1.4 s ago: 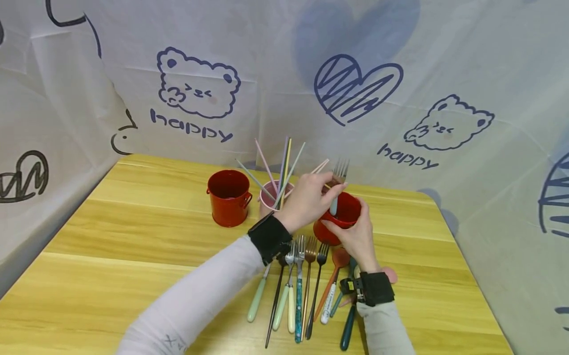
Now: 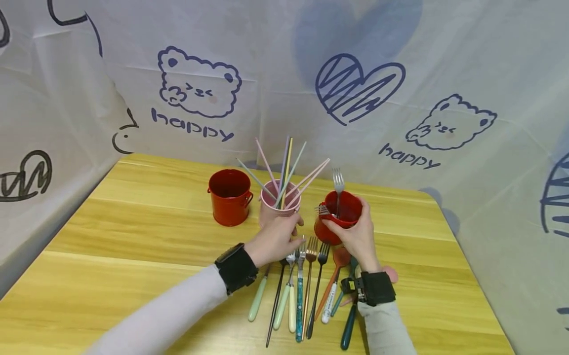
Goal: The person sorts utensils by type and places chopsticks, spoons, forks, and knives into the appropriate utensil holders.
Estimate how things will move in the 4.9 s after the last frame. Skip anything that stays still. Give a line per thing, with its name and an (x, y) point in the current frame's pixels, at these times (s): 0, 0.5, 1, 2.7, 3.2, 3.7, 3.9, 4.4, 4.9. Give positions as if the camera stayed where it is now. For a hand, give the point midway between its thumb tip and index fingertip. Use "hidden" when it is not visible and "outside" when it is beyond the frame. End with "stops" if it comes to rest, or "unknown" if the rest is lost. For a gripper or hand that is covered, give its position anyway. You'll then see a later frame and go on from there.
fork with light green handle: (263, 282) (263, 282) (264, 282) (269, 280) (279, 265) (293, 242) (301, 228) (324, 188) (332, 179)
left hand: (301, 231) (277, 247) (271, 263) (272, 259) (284, 250) (298, 231) (305, 218) (323, 185) (330, 177)

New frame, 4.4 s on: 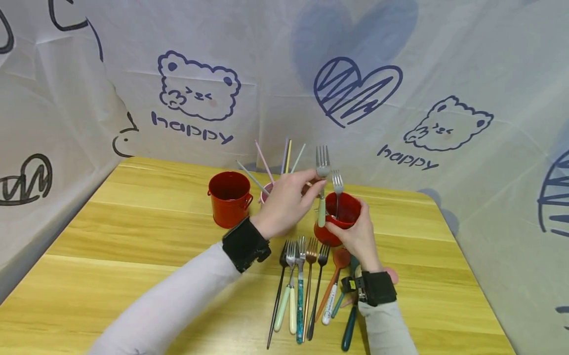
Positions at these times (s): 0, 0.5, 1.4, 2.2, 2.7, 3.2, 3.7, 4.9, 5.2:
fork with light green handle: (323, 189) (331, 181) (323, 200) (328, 215) stops
left hand: (322, 186) (329, 179) (327, 191) (300, 214) (284, 233) (278, 257) (278, 270) (277, 273) (274, 268)

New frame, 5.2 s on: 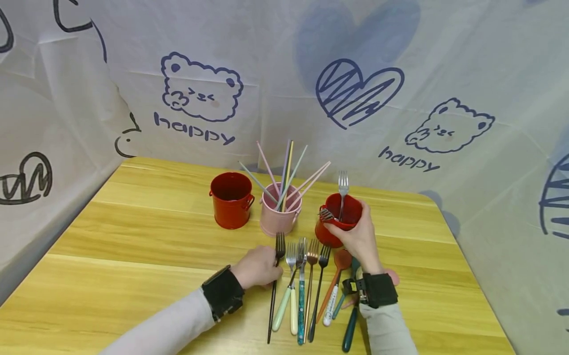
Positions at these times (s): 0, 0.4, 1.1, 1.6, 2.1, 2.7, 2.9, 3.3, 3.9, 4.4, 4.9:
long black fork: (275, 285) (274, 275) (280, 267) (291, 233) (307, 180) (330, 175) (333, 181) (331, 200) (326, 204) stops
left hand: (275, 269) (274, 261) (283, 252) (293, 222) (308, 179) (328, 173) (333, 177) (328, 197) (318, 213) (294, 239) (290, 263)

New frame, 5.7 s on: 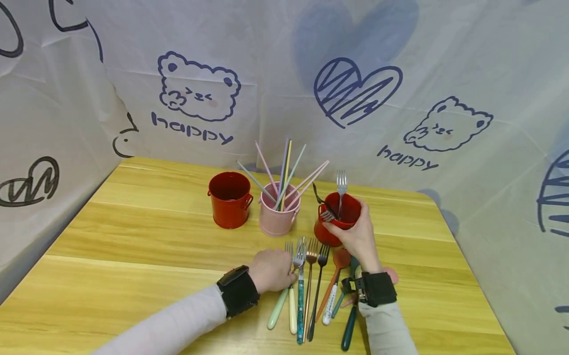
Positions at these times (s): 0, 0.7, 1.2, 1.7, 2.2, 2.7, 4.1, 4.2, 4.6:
fork with light green handle: (285, 291) (286, 291) (285, 292) (286, 292) (287, 286) (290, 283) (297, 225) (299, 217) (308, 191)
left hand: (289, 272) (290, 273) (290, 273) (287, 273) (285, 269) (291, 268) (299, 221) (300, 215) (308, 191)

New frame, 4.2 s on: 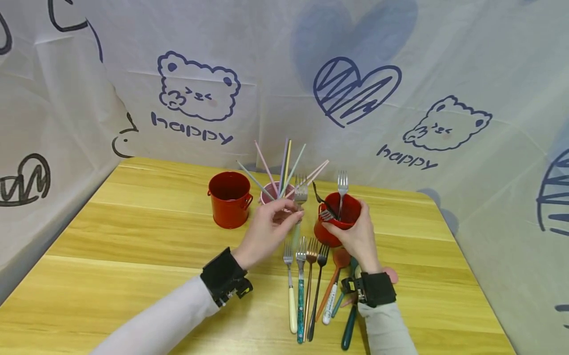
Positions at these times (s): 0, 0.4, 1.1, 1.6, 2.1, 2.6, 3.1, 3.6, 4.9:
fork with light green handle: (299, 216) (307, 190) (325, 191) (328, 200) (329, 214) stops
left hand: (299, 214) (308, 189) (324, 188) (326, 196) (319, 206) (304, 218) (295, 237) (294, 258) (293, 275)

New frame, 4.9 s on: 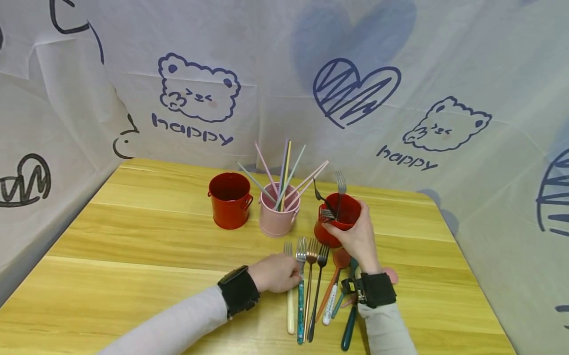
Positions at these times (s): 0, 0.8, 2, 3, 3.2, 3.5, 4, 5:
fork with cream handle: (290, 291) (283, 290) (285, 277) (291, 247) (293, 236) (296, 219) (309, 195) (322, 190)
left hand: (293, 276) (288, 274) (289, 267) (293, 242) (295, 233) (297, 216) (311, 192) (322, 192)

